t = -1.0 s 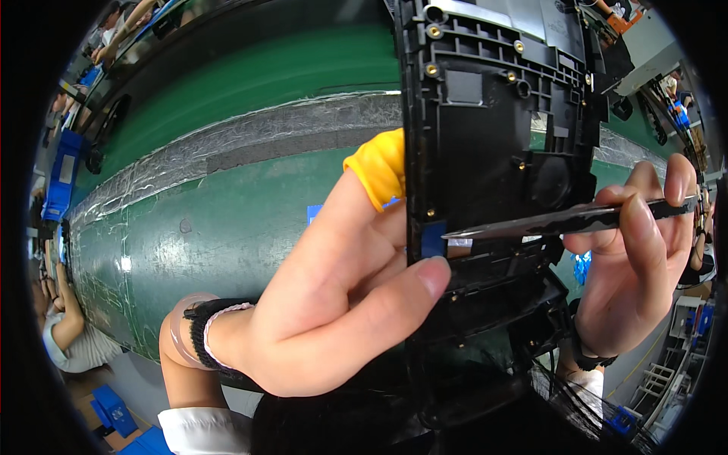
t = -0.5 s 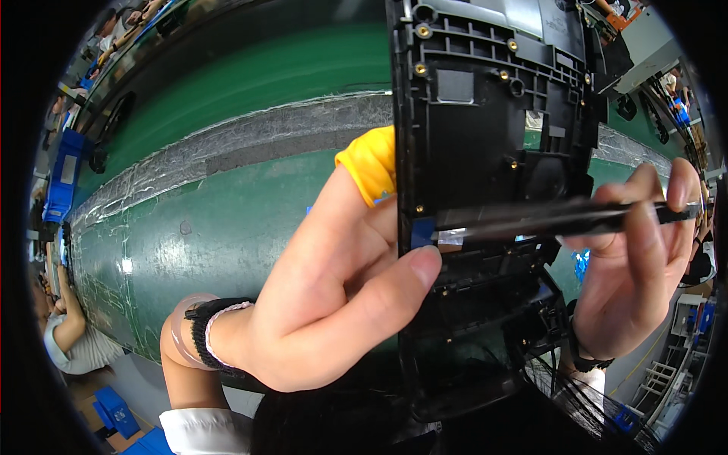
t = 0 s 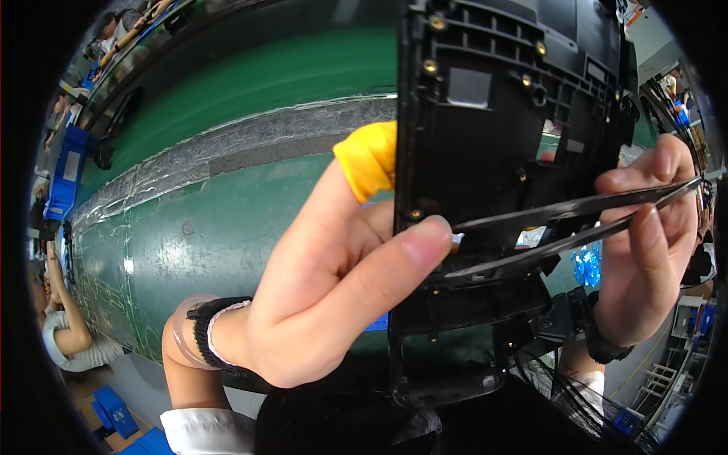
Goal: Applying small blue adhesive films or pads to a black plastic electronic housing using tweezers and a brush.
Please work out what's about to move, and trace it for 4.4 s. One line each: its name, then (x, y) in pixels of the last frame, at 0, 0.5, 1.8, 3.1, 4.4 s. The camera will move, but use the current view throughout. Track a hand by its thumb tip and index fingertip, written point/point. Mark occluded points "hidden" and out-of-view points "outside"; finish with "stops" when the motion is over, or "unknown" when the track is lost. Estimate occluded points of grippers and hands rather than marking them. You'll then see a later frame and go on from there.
black plastic housing: (500, 171) (494, 175) (325, 119) (366, 27) (366, 27)
black plastic housing: (115, 127) (115, 127) (115, 127) (115, 127) (196, 95)
metal tweezers: (580, 222) (564, 219) (554, 278) (604, 248) (497, 257)
small blue adhesive pad: (425, 230) (417, 228) (441, 200) hidden hidden
left hand: (419, 253)/(419, 124) (386, 237)/(400, 173) (414, 254)/(408, 201) (273, 14)/(251, 14) (166, 80)/(220, 60)
right hand: (646, 220)/(648, 153) (600, 220)/(631, 158) (599, 353)/(640, 360) (606, 251)/(620, 240) (500, 257)/(518, 244)

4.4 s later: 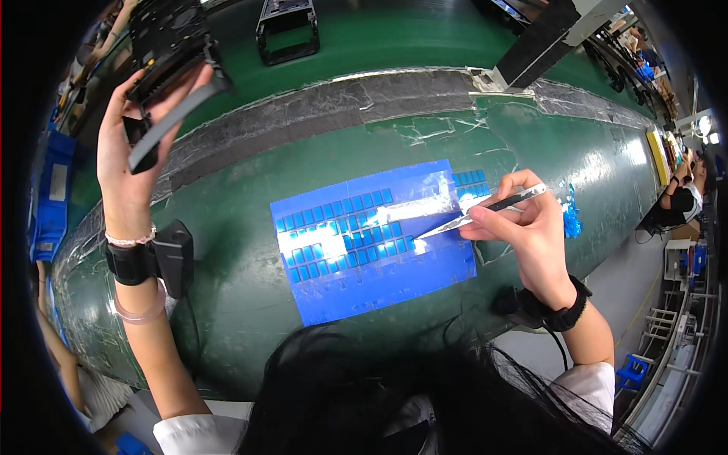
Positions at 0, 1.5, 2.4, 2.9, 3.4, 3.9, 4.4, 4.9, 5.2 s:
black plastic housing: (173, 63) (396, 90) (314, 134) (315, 169) (175, 187) (107, 180) (101, 194) (134, 171) (163, 105)
metal tweezers: (483, 212) (531, 150) (544, 127) (473, 205) (345, 152) (241, 300) (204, 312) (496, 213) (566, 261)
small blue adhesive pad: (409, 242) (371, 184) (319, 195) (315, 230) (233, 213) (221, 213) (170, 235) (240, 133) hidden
left hand: (135, 79)/(186, 55) (374, 267)/(365, 68) (292, 241)/(296, 92) (255, 255)/(274, 155) (128, 244)/(219, 122) (162, 259)/(151, 149) (166, 262)/(155, 202) (179, 247)/(159, 155) (126, 121)/(123, 95)
right hand: (487, 211)/(503, 196) (593, 126)/(611, 90) (641, 134)/(632, 81) (499, 206)/(536, 103) (381, 95)/(408, 41) (261, 364)/(312, 416) (223, 374)/(245, 436) (558, 275)/(599, 314) (561, 259)/(568, 257)

